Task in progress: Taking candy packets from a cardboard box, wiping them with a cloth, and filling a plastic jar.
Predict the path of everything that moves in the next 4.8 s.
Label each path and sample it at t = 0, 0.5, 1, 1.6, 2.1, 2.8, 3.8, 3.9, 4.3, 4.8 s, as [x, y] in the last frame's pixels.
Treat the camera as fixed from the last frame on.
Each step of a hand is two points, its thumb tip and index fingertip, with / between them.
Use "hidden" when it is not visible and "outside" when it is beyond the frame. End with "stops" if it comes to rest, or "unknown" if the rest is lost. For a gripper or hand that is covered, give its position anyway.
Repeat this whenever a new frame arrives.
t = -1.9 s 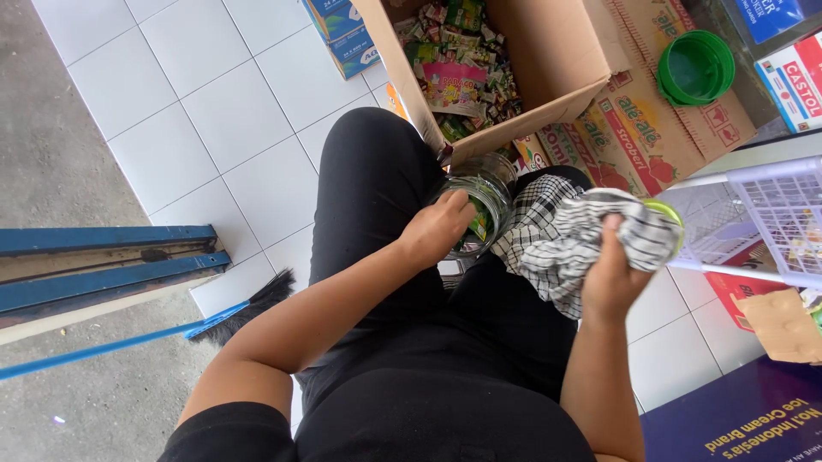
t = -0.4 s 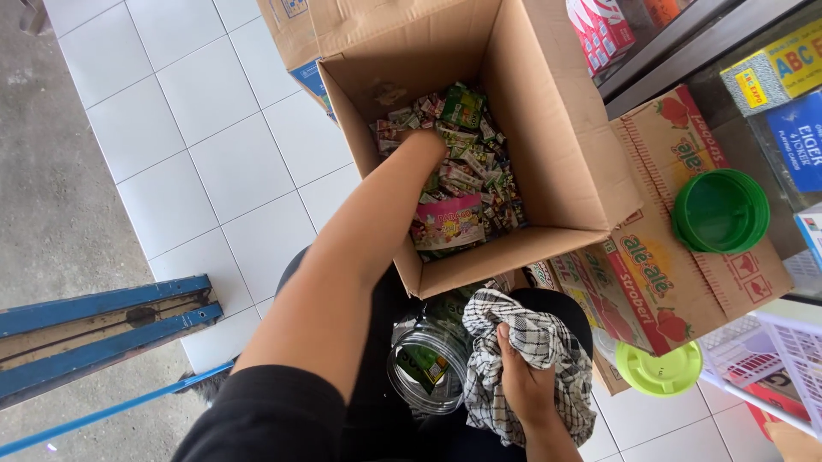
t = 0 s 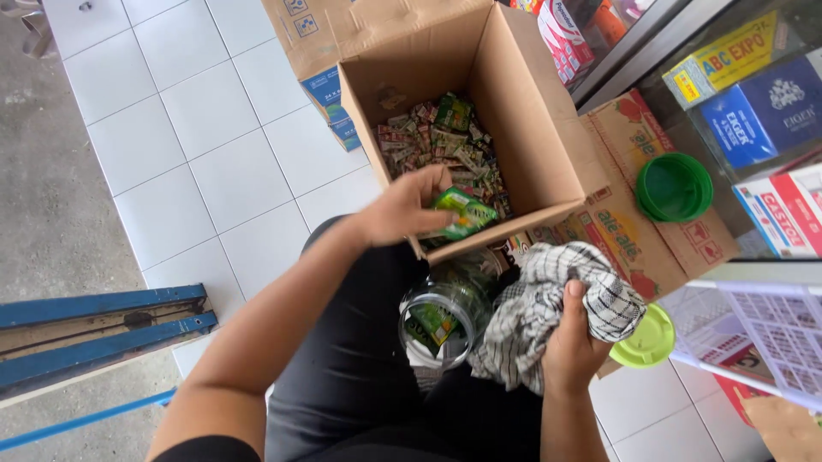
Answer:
black and white checkered cloth: [552, 302] [507, 312] [508, 362] [489, 344] [507, 377] [599, 420] [567, 384] [567, 373] [555, 327] [557, 311]
green candy packet: [462, 213] [449, 315] [466, 316] [420, 355] [470, 389] [429, 335] [439, 307] [444, 309] hidden hidden
pink candy bag: [444, 203] [444, 203] [444, 203] [444, 203] [444, 203] [444, 203] [444, 203] [444, 203] [444, 203] [475, 209]
left hand: [455, 219]/[447, 203] [444, 336]/[459, 297] [429, 361]/[430, 288] [400, 348]/[428, 300] [438, 397]/[448, 382] [407, 339]/[391, 340] [456, 343]/[457, 341] [462, 345]/[456, 346] [483, 280]/[460, 283] [474, 200]/[488, 162]
right hand: [577, 286]/[588, 273] [469, 278]/[467, 260] [469, 350]/[471, 334] [474, 341]/[465, 311] [523, 391]/[542, 373] [678, 431]/[760, 420] [619, 377]/[632, 378] [608, 362]/[620, 364] [570, 294]/[568, 300] [563, 288]/[560, 301]

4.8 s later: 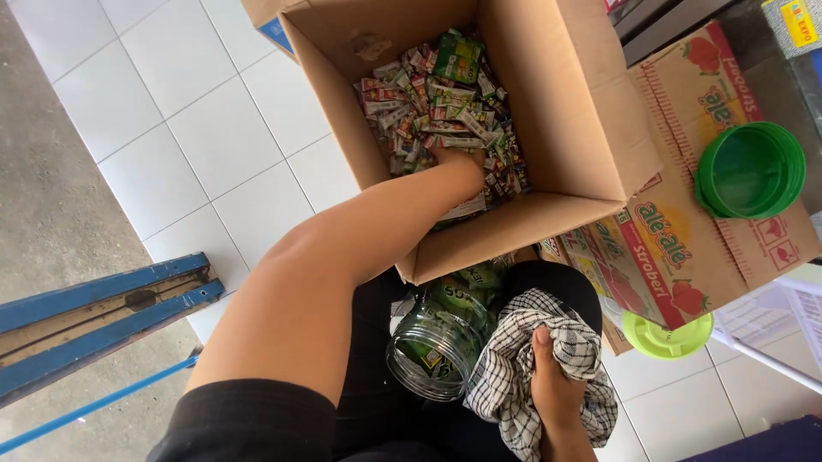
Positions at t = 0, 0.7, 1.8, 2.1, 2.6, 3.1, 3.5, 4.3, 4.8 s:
black and white checkered cloth: [533, 359] [529, 364] [517, 399] [519, 413] [489, 458] [479, 453] outside outside outside
green candy packet: hidden hidden hidden hidden [423, 458] [409, 461] outside outside outside
pink candy bag: [462, 205] [452, 223] [441, 220] stops
left hand: [458, 200]/[478, 151] [485, 181]/[472, 174] [435, 192]/[437, 190] [432, 201]/[422, 195] outside [371, 439]/[425, 387] [404, 443]/[437, 392] outside outside
right hand: [542, 333]/[538, 346] [539, 343]/[534, 350] [523, 365]/[517, 369] [555, 366]/[551, 365] [448, 424]/[462, 369] [426, 438]/[434, 404] [420, 428]/[422, 382] outside outside

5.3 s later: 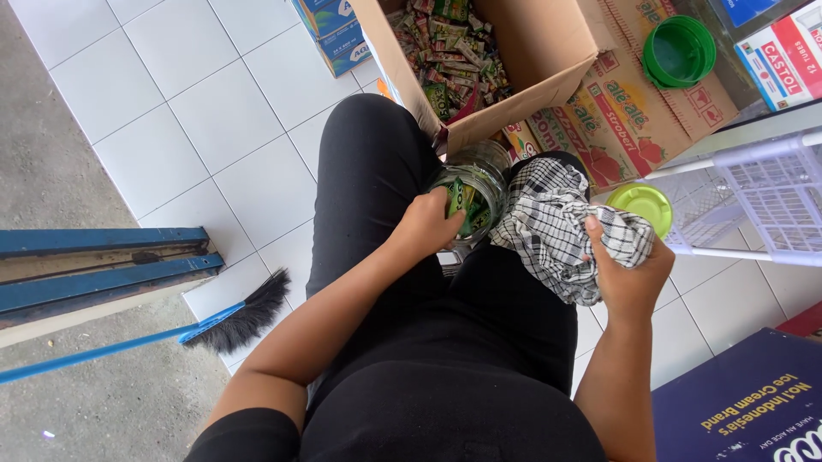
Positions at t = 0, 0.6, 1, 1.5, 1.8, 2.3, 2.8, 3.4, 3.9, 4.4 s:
black and white checkered cloth: [560, 228] [554, 226] [551, 227] [554, 230] [550, 218] [555, 202] [561, 196] [588, 197] [552, 205] [542, 217]
green candy packet: [437, 100] [437, 100] [437, 100] [437, 100] [437, 100] hidden hidden [512, 105] hidden hidden
left hand: [464, 212]/[448, 215] [468, 210]/[465, 196] [477, 225]/[478, 220] [480, 251]/[481, 239] [472, 171]/[475, 178] [445, 112]/[449, 112] [446, 123]/[446, 122] [493, 108]/[480, 100] [490, 202]/[503, 172] [473, 199]/[505, 184]
right hand: [590, 221]/[599, 212] [563, 228]/[570, 226] [553, 228]/[559, 230] [544, 203]/[546, 202] [551, 172]/[547, 177] [548, 170]/[549, 186] [554, 163]/[551, 171] [634, 164]/[648, 148] [503, 173]/[510, 133] [500, 206]/[534, 150]

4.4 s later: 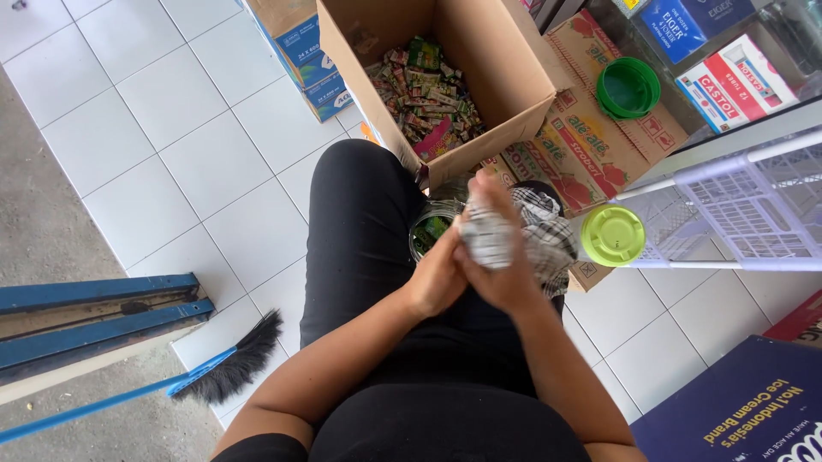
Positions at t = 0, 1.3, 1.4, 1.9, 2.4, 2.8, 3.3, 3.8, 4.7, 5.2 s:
black and white checkered cloth: [520, 237] [513, 244] [516, 241] [530, 250] [537, 252] [533, 251] [534, 252] [538, 248] [531, 215] [528, 203]
green candy packet: hidden [447, 244] [455, 251] [432, 243] [454, 226] hidden hidden hidden hidden hidden
green candy packet: [424, 54] [424, 54] [424, 54] [424, 54] [424, 54] [424, 54] [424, 54] [424, 54] [424, 54] [438, 72]
left hand: [456, 224]/[485, 208] [419, 225]/[449, 210] [439, 236]/[466, 239] [407, 246]/[410, 236] [438, 240]/[438, 234] [447, 235]/[447, 229] [448, 233]/[452, 220] [446, 247]/[447, 218] [421, 53]/[428, 34] [427, 60]/[426, 57]
right hand: [480, 230]/[507, 177] [461, 295]/[467, 274] [472, 281]/[452, 270] [528, 287]/[531, 273] [567, 268]/[579, 256] [560, 271]/[569, 257] [566, 275]/[569, 255] [565, 269]/[569, 248] [529, 184]/[520, 185] [524, 184]/[517, 184]

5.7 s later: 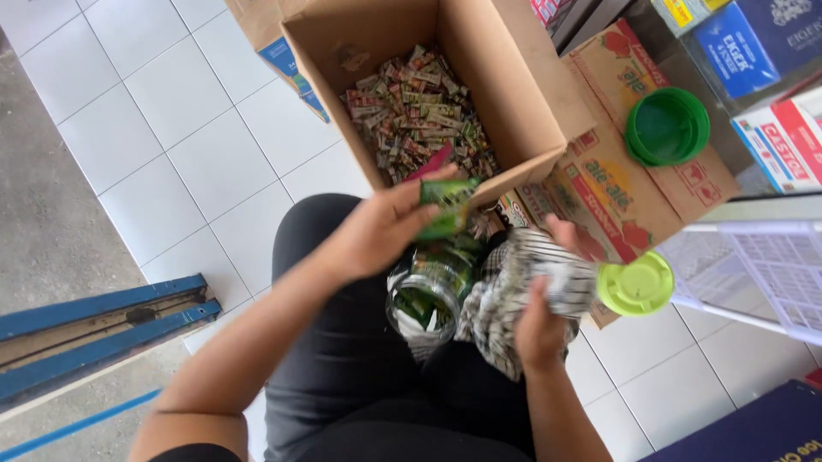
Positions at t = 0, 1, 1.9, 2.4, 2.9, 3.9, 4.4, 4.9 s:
black and white checkered cloth: [527, 293] [480, 395] [505, 367] [515, 424] outside outside outside outside
clear plastic jar: [432, 293] [432, 293] [432, 293] [437, 296] [431, 364] [434, 423] [542, 379] [524, 352]
green candy packet: [446, 208] [393, 412] [461, 358] [524, 394] [521, 447] hidden hidden hidden
left hand: [436, 211]/[454, 189] [401, 360]/[445, 331] [386, 339]/[387, 306] [420, 291]/[441, 259] [395, 360]/[405, 311] [373, 414]/[396, 358] [534, 364]/[531, 322] [532, 417]/[518, 269]
right hand: [541, 275]/[563, 226] [395, 424]/[402, 371] [476, 374]/[482, 369] [541, 406]/[558, 385] outside/[555, 455] outside/[526, 430] [564, 461]/[620, 443] [591, 454]/[673, 397]

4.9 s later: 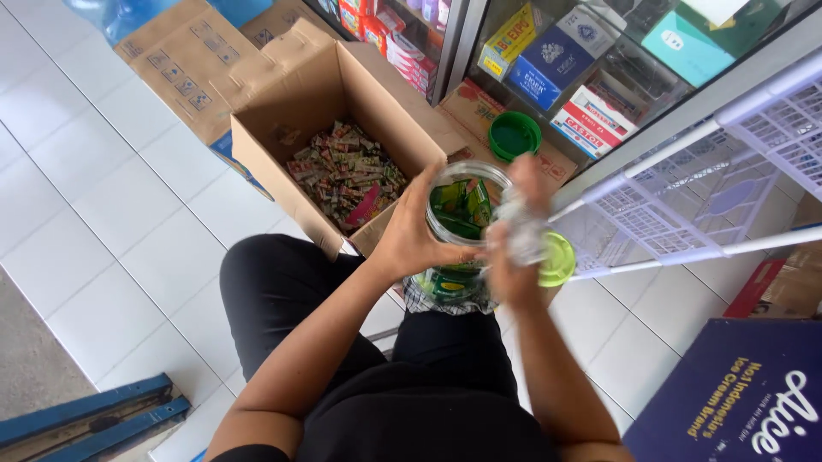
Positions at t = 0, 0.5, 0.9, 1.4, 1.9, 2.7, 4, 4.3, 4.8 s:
black and white checkered cloth: [516, 237] [514, 186] [518, 193] [529, 239] [504, 295] [390, 298] [471, 226] [496, 176] [499, 206]
clear plastic jar: [462, 231] [459, 231] [457, 220] [439, 286] [391, 319] [388, 201] [342, 315] [339, 288] [371, 241]
left hand: [476, 258]/[435, 161] [446, 251]/[452, 161] [502, 230]/[481, 225] [434, 294]/[390, 271] [311, 215]/[379, 222] [330, 258]/[389, 240] [299, 265]/[338, 261] [295, 245]/[342, 235] [308, 253]/[340, 238]
right hand: [496, 221]/[522, 172] [508, 170]/[475, 133] [494, 176]/[477, 182] [512, 229]/[468, 195] [466, 347]/[473, 297] [355, 287]/[368, 253] [492, 162]/[491, 151] [562, 106]/[578, 90] [508, 146]/[514, 144]

